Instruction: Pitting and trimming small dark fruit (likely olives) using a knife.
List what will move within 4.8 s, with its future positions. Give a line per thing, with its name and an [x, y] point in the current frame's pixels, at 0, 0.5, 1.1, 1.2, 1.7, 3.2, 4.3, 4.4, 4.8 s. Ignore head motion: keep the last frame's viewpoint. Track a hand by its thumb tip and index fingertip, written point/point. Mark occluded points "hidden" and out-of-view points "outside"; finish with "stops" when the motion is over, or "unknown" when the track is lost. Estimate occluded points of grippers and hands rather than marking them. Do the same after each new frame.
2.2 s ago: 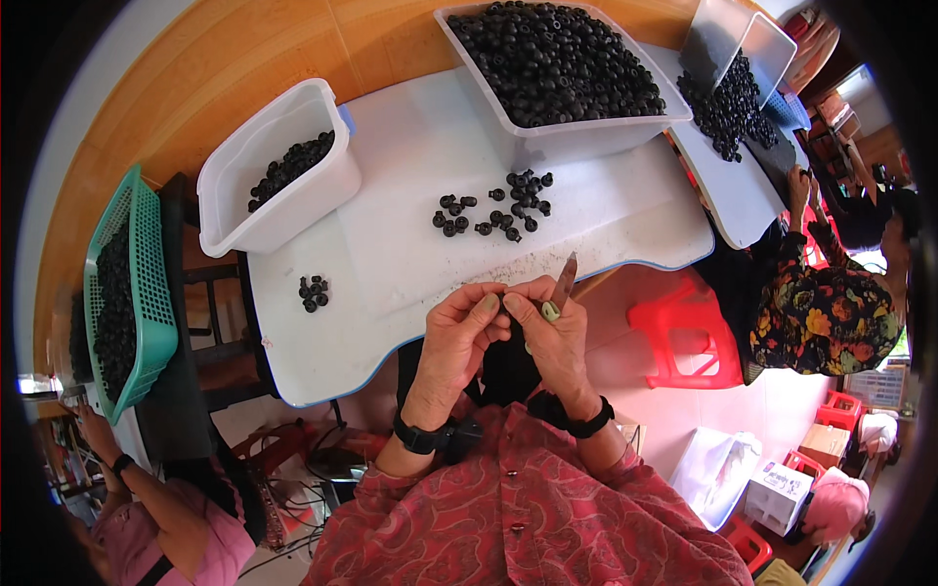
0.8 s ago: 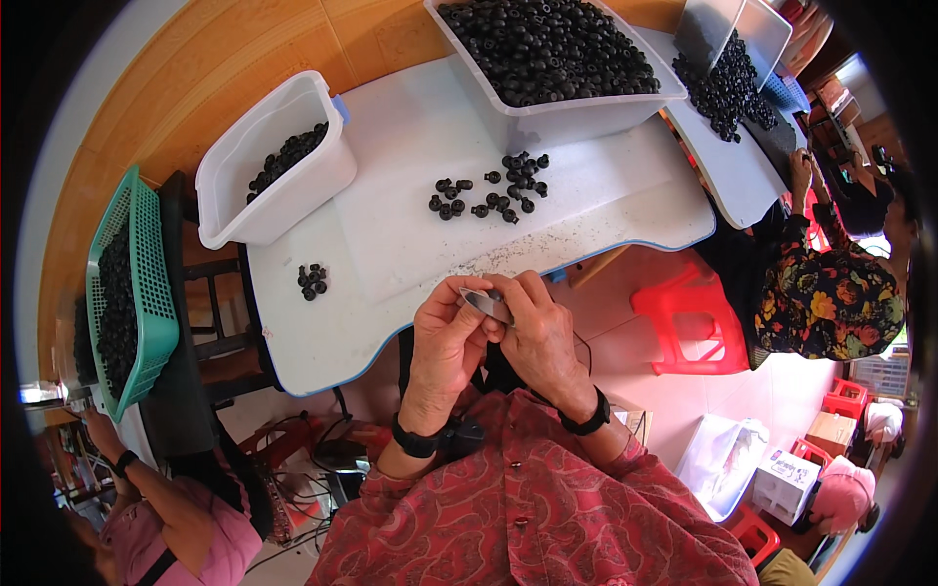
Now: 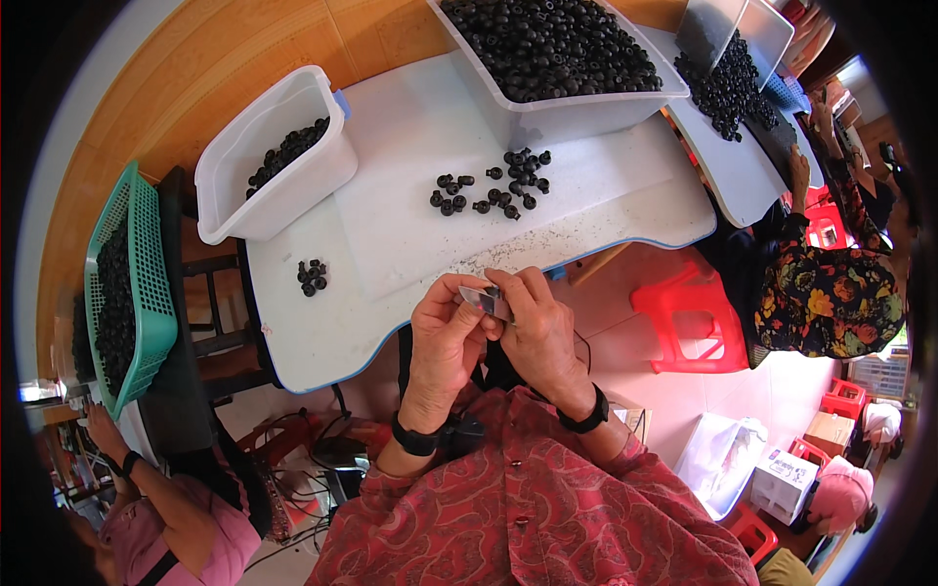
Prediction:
small knife with pale green handle: [495, 305] [496, 308] [496, 303] [494, 306] [486, 315] [548, 283] [544, 290] [544, 291] [561, 294]
small round black fruit: [491, 292] [485, 299] [481, 305] [482, 306] [485, 301] [484, 311] [479, 309] [479, 310] [493, 313]
left hand: [476, 297]/[482, 285] [474, 299]/[479, 291] [466, 297]/[475, 292] [467, 298]/[477, 293] [468, 302]/[477, 295] [466, 304]/[473, 303] [463, 304]/[482, 298] stops
right hand: [499, 308]/[492, 275] [504, 313]/[485, 284] [502, 309]/[495, 290] [503, 310]/[497, 288] [491, 314]/[493, 287] [501, 300]/[500, 306] [502, 300]/[495, 314] [504, 300]/[497, 315] [512, 307]/[505, 315]

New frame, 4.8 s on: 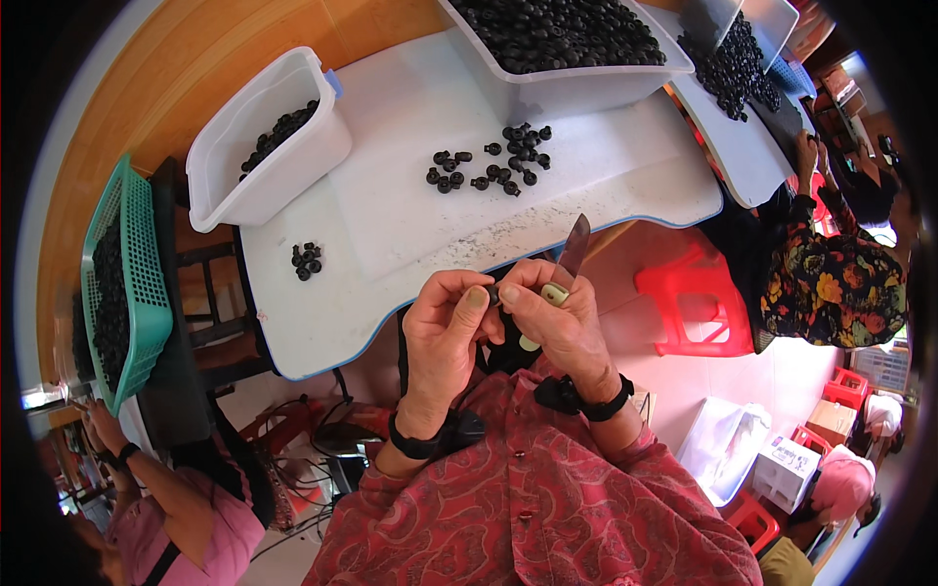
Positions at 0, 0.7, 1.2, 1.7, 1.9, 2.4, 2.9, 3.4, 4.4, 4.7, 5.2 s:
small knife with pale green handle: [564, 272] [498, 311] [496, 311] [495, 311] [494, 313] [561, 278] [534, 302] [492, 309] [496, 291] [545, 285] [531, 281]
small round black fruit: [492, 293] [498, 292] [499, 292] [497, 293] [493, 296] [491, 297] [489, 297] [489, 293] [490, 302] [486, 287] [466, 267]
left hand: [477, 291]/[486, 281] [475, 292]/[486, 284] [477, 293]/[487, 287] [476, 297]/[486, 293] [473, 298]/[481, 296] [474, 291]/[483, 292] [472, 289]/[482, 291] [469, 296]/[479, 290] [471, 293]/[483, 295] [470, 281]/[478, 284] [447, 252]/[452, 265]
right hand: [513, 286]/[505, 295] [492, 313]/[501, 270] [491, 316]/[502, 268] [496, 313]/[501, 266] [501, 306]/[501, 265] [509, 289]/[503, 288] [507, 289]/[504, 280] [490, 312]/[486, 272] [503, 302]/[496, 267] [501, 289]/[495, 276] [488, 288]/[495, 288]

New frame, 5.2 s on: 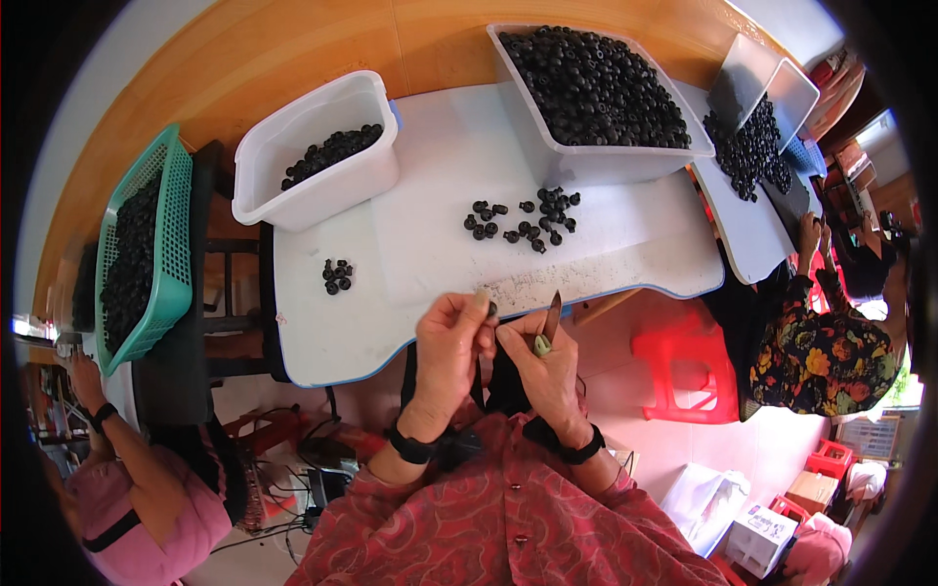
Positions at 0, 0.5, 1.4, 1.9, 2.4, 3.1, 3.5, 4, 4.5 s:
small knife with pale green handle: [547, 331] [555, 329] [550, 324] [568, 316] [571, 326] [517, 339] stops
small round black fruit: [479, 233] [479, 233] [477, 233] [512, 308] [516, 325] stops
left hand: [477, 293]/[478, 306] [378, 161]/[391, 170] [484, 244]/[478, 237] [499, 302]/[508, 293] [502, 321]/[512, 311] [499, 326]/[513, 317] [499, 327]/[514, 317] [502, 333]/[510, 325] [500, 331]/[506, 323]
right hand: [508, 331]/[513, 332] [514, 332]/[517, 334] [513, 328]/[517, 331] [532, 313]/[525, 312] [531, 326]/[526, 324] [514, 346]/[516, 316] stops

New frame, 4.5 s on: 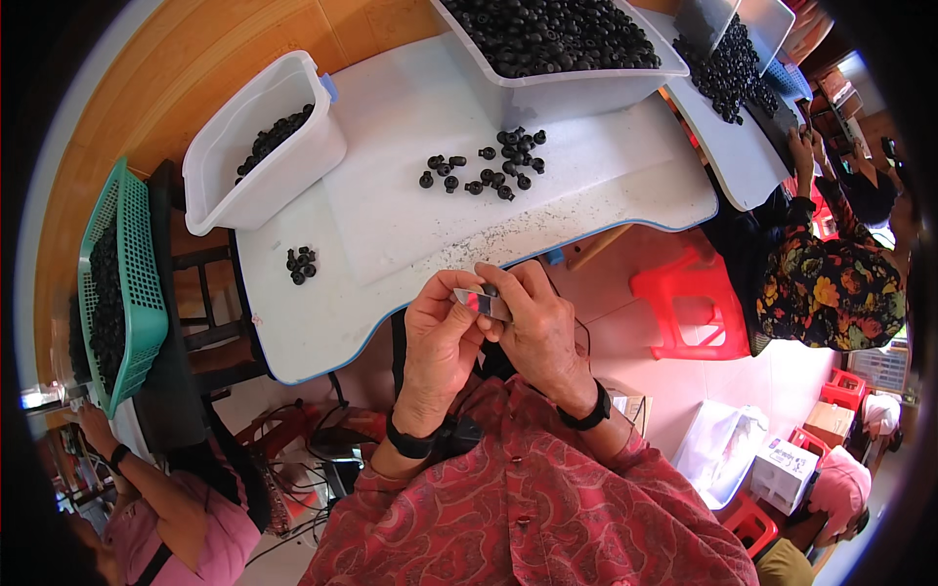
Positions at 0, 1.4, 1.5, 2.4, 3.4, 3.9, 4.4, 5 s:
small knife with pale green handle: [491, 306] [547, 277] [550, 278] [552, 285] [484, 310] [482, 311] [483, 307] [502, 297]
small round black fruit: [488, 290] [481, 298] [480, 298] [481, 299] [473, 293] [474, 294] [476, 292] [262, 134]
left hand: [470, 295]/[476, 284] [468, 300]/[467, 295] [468, 299]/[467, 292] [461, 292]/[473, 290] [450, 289]/[478, 291] [451, 291]/[476, 291] [456, 295]/[469, 290] [246, 146]/[264, 146]
right hand: [492, 309]/[488, 267] [507, 281]/[500, 281] [500, 283]/[498, 295] [496, 297]/[492, 291] [492, 305]/[487, 273] [487, 309]/[483, 270] [492, 305]/[489, 269] [504, 295]/[500, 279]

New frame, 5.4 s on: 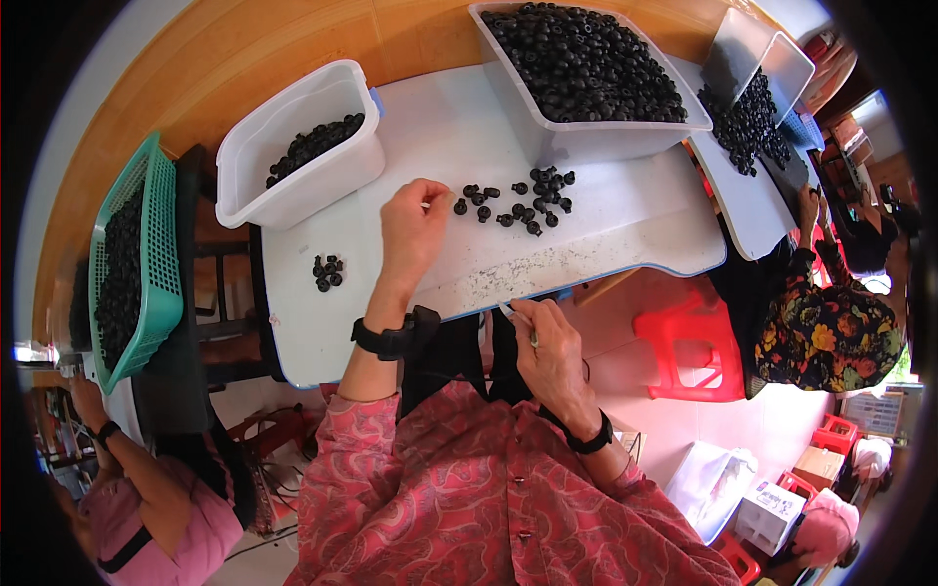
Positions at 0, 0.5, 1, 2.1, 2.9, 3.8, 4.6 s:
small knife with pale green handle: [520, 322] [520, 324] [574, 306] [521, 340] [518, 340] [579, 321] [570, 315]
small round black fruit: [460, 208] [463, 213] [513, 299] [530, 324] [528, 325] [516, 329] [514, 318]
left hand: [446, 194]/[443, 191] [465, 219]/[464, 207] [499, 297]/[507, 283] [502, 328]/[516, 313] [504, 332]/[511, 319] [500, 328]/[505, 325] [497, 317]/[499, 315]
right hand: [523, 328]/[521, 304] [524, 323]/[521, 308] [533, 304]/[523, 301] [520, 343]/[522, 302] [518, 341]/[520, 302] [528, 326]/[528, 327] [519, 324]/[514, 322]

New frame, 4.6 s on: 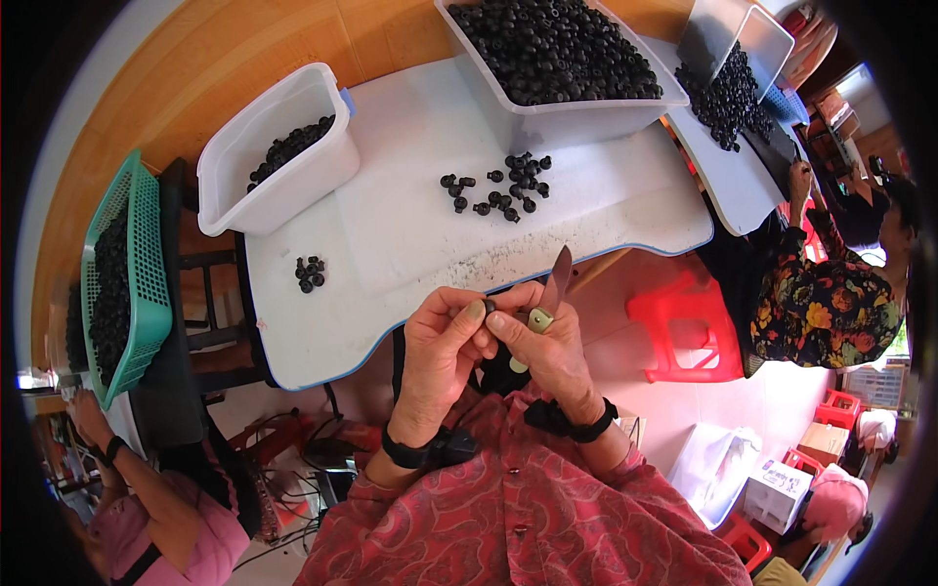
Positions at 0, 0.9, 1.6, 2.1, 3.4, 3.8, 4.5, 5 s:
small knife with pale green handle: [548, 300] [541, 298] [547, 297] [567, 307] [503, 340] [503, 339] [533, 306] [565, 316]
small round black fruit: [460, 204] [460, 204] [472, 222] [500, 304] [512, 324] [510, 323] [506, 341] [498, 328]
left hand: [474, 306]/[477, 304] [426, 192]/[427, 186] [462, 223]/[463, 215] [482, 298]/[495, 289] [489, 331]/[503, 312] [491, 332]/[500, 313] [487, 340]/[497, 333] [484, 329]/[489, 322]
right hand: [497, 312]/[492, 310] [497, 313]/[499, 318] [503, 311]/[504, 314] [517, 307]/[511, 304] [493, 346]/[507, 298] [494, 343]/[510, 295] [529, 306]/[531, 287] [512, 322]/[510, 326]

